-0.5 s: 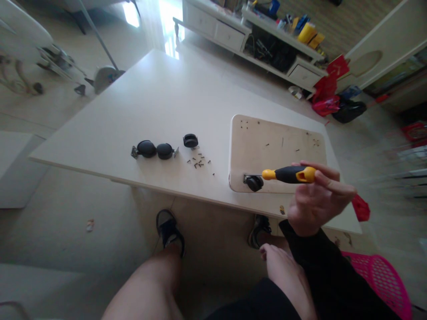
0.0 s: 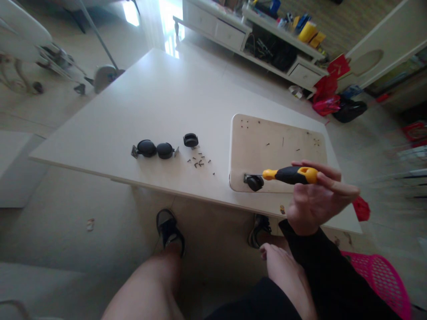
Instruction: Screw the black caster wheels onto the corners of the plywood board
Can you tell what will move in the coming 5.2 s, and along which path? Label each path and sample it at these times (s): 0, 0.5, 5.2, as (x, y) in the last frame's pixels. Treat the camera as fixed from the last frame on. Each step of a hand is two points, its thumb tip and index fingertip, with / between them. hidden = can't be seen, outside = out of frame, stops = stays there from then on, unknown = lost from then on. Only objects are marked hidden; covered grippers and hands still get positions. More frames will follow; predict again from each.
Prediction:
yellow and black screwdriver: (282, 175) (281, 175) (265, 170)
left hand: (295, 266)/(296, 255) (290, 266)/(287, 255) (257, 220)/(261, 226)
right hand: (288, 184)/(319, 180) (288, 185)/(317, 181) (265, 181)/(294, 171)

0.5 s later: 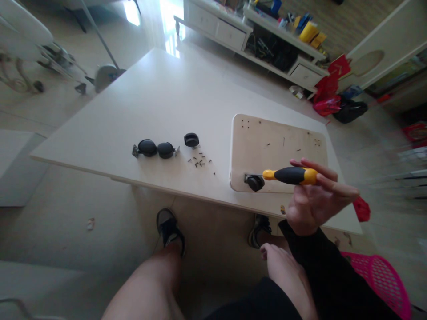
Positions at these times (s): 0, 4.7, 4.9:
yellow and black screwdriver: (282, 175) (265, 170) (296, 171)
small dark screw: hidden (220, 161) (233, 159)
left hand: (290, 266)/(287, 255) (257, 220)/(261, 226) (236, 187)/(237, 186)
right hand: (289, 185)/(318, 180) (266, 181)/(295, 171) (303, 177)/(336, 173)

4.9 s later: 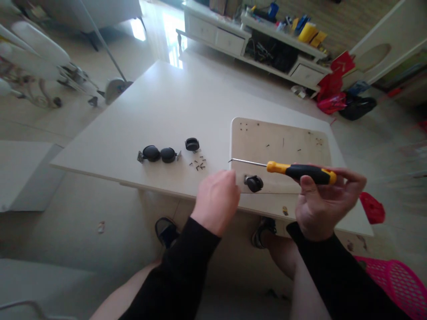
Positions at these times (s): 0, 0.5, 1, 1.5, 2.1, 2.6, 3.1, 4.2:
yellow and black screwdriver: (291, 171) (305, 173) (306, 174) (304, 170) (315, 167) (297, 183) (283, 189) (279, 189)
small dark screw: (230, 161) (232, 164) (231, 163) (234, 163) (244, 155) (246, 174) (247, 181) (246, 183)
left hand: (234, 188)/(235, 188) (233, 169)/(231, 166) (229, 165)/(231, 166) (239, 164)/(237, 164) (246, 182)/(237, 173) (273, 217)/(260, 196) (275, 214)/(261, 190) (272, 212)/(262, 193)
right hand: (298, 177)/(331, 172) (323, 177)/(348, 173) (325, 178)/(350, 173) (330, 169)/(336, 168) (340, 166)/(350, 170) (299, 189)/(351, 181) (279, 198)/(324, 189) (271, 199)/(317, 189)

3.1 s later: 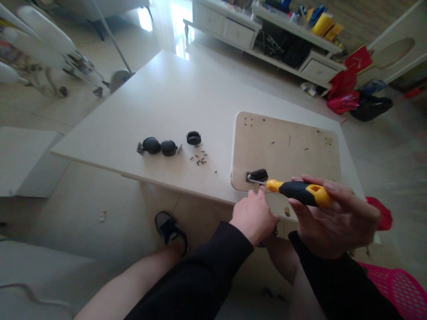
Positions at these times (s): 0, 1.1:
right hand: (282, 199)/(336, 191) (274, 199)/(328, 191)

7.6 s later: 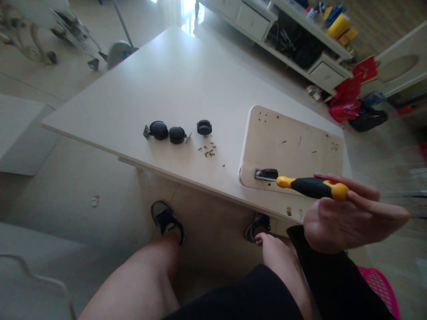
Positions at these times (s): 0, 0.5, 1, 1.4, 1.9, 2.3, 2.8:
yellow and black screwdriver: (300, 185) (299, 184) (317, 192) (344, 193) (350, 208) (337, 213) (330, 212)
right hand: (311, 197)/(348, 193) (299, 196)/(368, 194) (332, 204)/(409, 203) (394, 194)/outside (374, 199)/(378, 196) (348, 198)/(351, 196) (341, 195)/(342, 193)

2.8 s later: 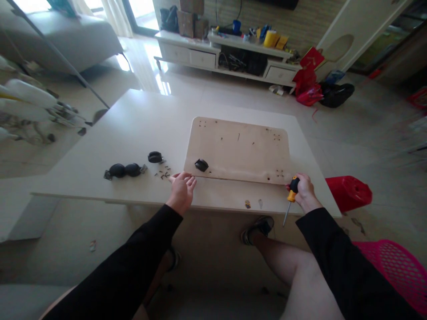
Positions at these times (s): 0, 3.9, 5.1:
yellow and black screwdriver: (292, 194) (244, 236) (244, 234)
left hand: (193, 176)/(181, 172) (252, 247)/(247, 246) (253, 246)/(245, 243)

